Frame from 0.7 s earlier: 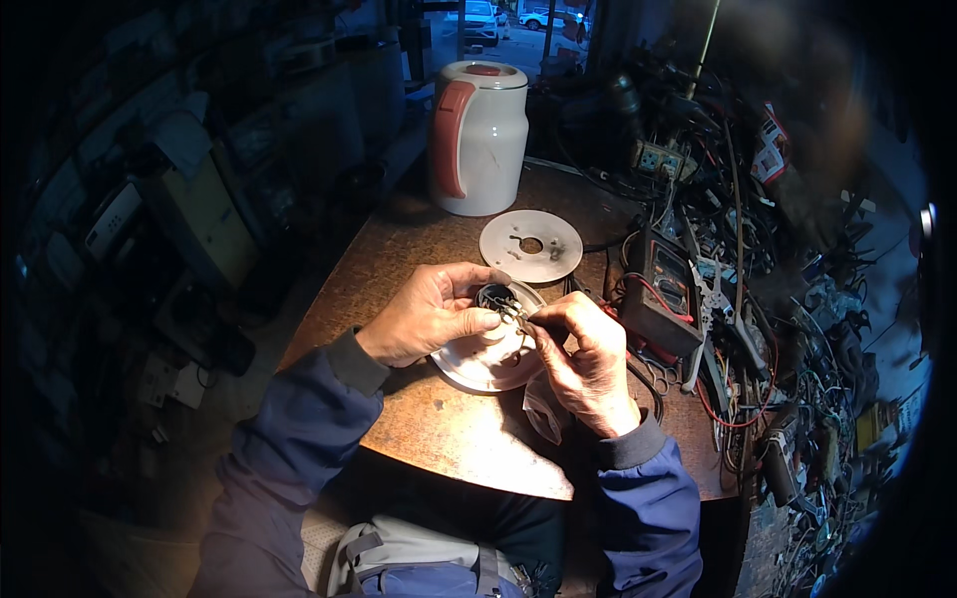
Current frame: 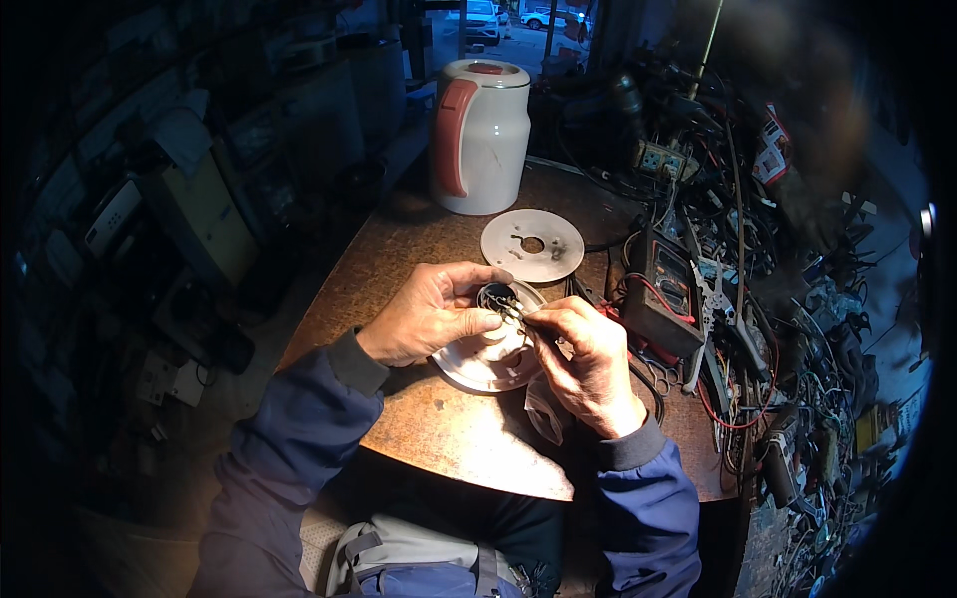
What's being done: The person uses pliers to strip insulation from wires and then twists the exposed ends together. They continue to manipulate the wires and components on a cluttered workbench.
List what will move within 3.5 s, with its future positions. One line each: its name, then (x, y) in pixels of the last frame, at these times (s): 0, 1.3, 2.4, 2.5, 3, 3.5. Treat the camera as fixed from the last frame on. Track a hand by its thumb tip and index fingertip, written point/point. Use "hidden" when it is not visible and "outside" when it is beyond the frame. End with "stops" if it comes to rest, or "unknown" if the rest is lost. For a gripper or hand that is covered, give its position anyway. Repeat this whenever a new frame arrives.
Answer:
black kettle connector with power cord: (496, 299) (489, 279) (487, 290) (490, 292) (508, 282) (495, 308)
round white kettle base housing: (487, 341) (487, 341) (487, 341) (487, 341) (494, 334) (455, 338)
left hand: (498, 321)/(511, 281) (491, 298)/(499, 262) (484, 277)/(490, 270) (484, 278)/(491, 282) (471, 317)/(442, 283) (440, 298)/(440, 266)
right hand: (534, 333)/(533, 319) (530, 332)/(538, 296) (551, 322)/(550, 316) (554, 320)/(554, 314) (588, 317)/(587, 301) (572, 323)/(576, 312)

